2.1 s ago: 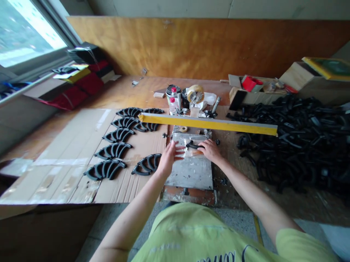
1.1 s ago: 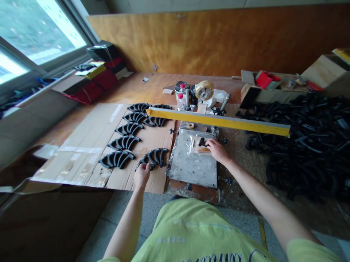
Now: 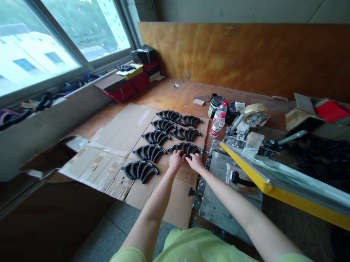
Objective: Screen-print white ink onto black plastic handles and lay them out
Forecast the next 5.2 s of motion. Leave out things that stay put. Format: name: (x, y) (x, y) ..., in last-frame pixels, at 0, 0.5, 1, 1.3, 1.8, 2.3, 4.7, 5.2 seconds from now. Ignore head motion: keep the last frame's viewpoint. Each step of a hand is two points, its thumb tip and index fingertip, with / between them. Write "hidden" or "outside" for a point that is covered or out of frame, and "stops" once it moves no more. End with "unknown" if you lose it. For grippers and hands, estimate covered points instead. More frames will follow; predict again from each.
screen printing frame with green mesh: (290, 182) (290, 182) (265, 204) (239, 197) (237, 197) (240, 199) (254, 193) (233, 191)
small wooden squeegee: (253, 144) (253, 144) (253, 144) (248, 158) (249, 189) (255, 183) (292, 167) (264, 191)
bunch of black plastic handles: (186, 149) (192, 156) stops
left hand: (185, 154)/(182, 152) (190, 159)/(189, 156) (227, 177)/(228, 173) (219, 194)/(209, 178) (216, 192)/(210, 180) (221, 195)/(211, 180) (232, 181)/(232, 179) (215, 195)/(209, 182)
right hand: (187, 157)/(189, 155) (226, 183)/(224, 173) unknown

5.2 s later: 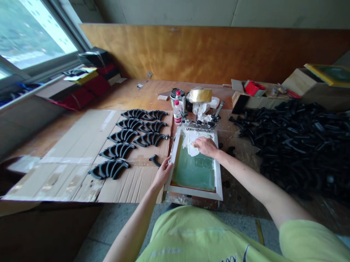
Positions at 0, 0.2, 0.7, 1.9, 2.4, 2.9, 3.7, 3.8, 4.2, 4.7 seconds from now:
screen printing frame with green mesh: (195, 162) (194, 161) (195, 163) (198, 126) (207, 126) (203, 139) (196, 161) (196, 160) (203, 147) (213, 129)
small wooden squeegee: (195, 144) (196, 152) (197, 129) (200, 116) (200, 116) (200, 116) (197, 152) (196, 145) (200, 119) (200, 119)
black plastic handle: (231, 151) (231, 151) hidden (233, 152) (198, 150) hidden hidden hidden hidden (182, 161)
left hand: (173, 163)/(171, 157) (173, 163)/(171, 158) (172, 160)/(170, 154) (152, 166)/(153, 177) (162, 121)/(171, 124) unknown
right hand: (198, 146)/(196, 146) (199, 151)/(198, 153) (197, 134)/(195, 124) (232, 158)/(227, 157) (201, 153)/(196, 151) (214, 133)/(212, 126) (199, 151)/(196, 152) (197, 147)/(194, 145) (219, 129)/(218, 128) (197, 162)/(193, 161)

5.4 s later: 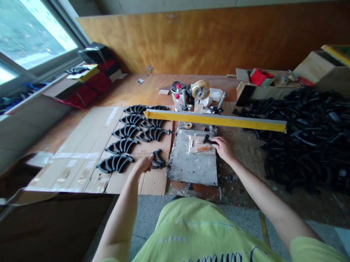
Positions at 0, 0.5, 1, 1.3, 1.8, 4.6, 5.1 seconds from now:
screen printing frame with green mesh: (214, 119) (201, 147) (197, 155) (196, 155) (197, 155) (213, 122) (213, 122)
small wooden squeegee: (199, 108) (199, 108) (194, 131) (197, 145) (196, 125) (201, 110) (201, 110)
white tissue: hidden hidden hidden hidden hidden (216, 108) (237, 138)
left hand: (156, 153)/(154, 162) (160, 133)/(172, 135) (175, 159)/(171, 153) (174, 159)/(172, 154) (172, 156)/(170, 150) unknown
right hand: (214, 144)/(211, 141) (217, 141)/(220, 141) (196, 134)/(194, 133) (200, 144)/(200, 146) (197, 131)/(194, 122) (217, 111)/(217, 111) (237, 139)/(236, 139)

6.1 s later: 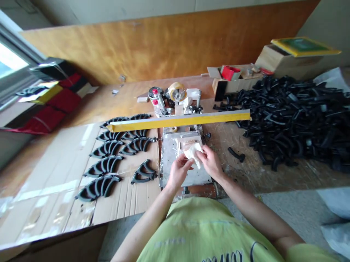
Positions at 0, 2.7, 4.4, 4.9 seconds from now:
white tissue: (193, 153) (196, 151) (195, 161) (187, 160)
clear plastic bottle with red cap and label: (157, 108) (134, 158) hidden (156, 111)
left hand: (195, 159)/(192, 157) (146, 162)/(138, 156) unknown
right hand: (197, 152)/(199, 155) (197, 148)/(194, 149) (196, 153)/(194, 153) unknown

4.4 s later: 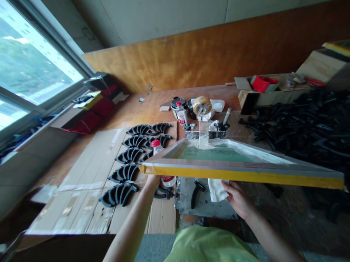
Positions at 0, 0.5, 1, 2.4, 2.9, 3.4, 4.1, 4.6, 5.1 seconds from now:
screen printing frame with green mesh: (224, 159) (224, 159) (224, 159) (224, 159) (224, 159) (224, 159) (224, 159) (224, 159) (209, 191)
black plastic handle: hidden hidden hidden hidden (246, 122) (246, 144) (225, 164) (204, 166) hidden
white tissue: (218, 189) (208, 185) (201, 181) (240, 138) (220, 126) (220, 126) hidden hidden hidden

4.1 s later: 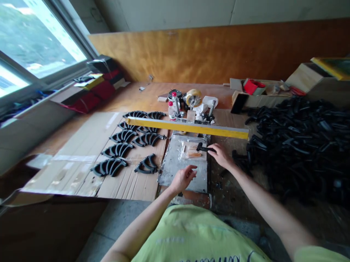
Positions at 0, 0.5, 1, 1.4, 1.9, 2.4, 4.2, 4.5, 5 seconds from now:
screen printing frame with green mesh: (187, 127) (187, 127) (185, 159) (187, 161) (188, 162) (188, 162) (205, 125) (205, 125) (191, 160)
small wooden squeegee: (191, 116) (191, 116) (191, 116) (189, 131) (186, 150) (186, 151) (189, 115) stops
black plastic handle: (205, 148) (188, 149) hidden hidden hidden hidden (134, 168) hidden hidden
black plastic handle: hidden hidden hidden hidden hidden hidden (219, 151) (191, 150) hidden
left hand: (196, 172)/(197, 169) (153, 140)/(157, 138) (153, 145)/(162, 146) (164, 160)/(165, 154) (164, 161)/(165, 156) (164, 160)/(165, 155) (139, 164)/(139, 172) (144, 129)/(152, 132) (156, 153)/(162, 150)
right hand: (210, 151)/(208, 149) (188, 153)/(185, 144) (214, 146)/(212, 147) (189, 134)/(188, 130) (190, 149)/(189, 150) (188, 151)/(187, 150) (220, 153)/(218, 150) (197, 151)/(193, 150) (213, 136)/(211, 133)

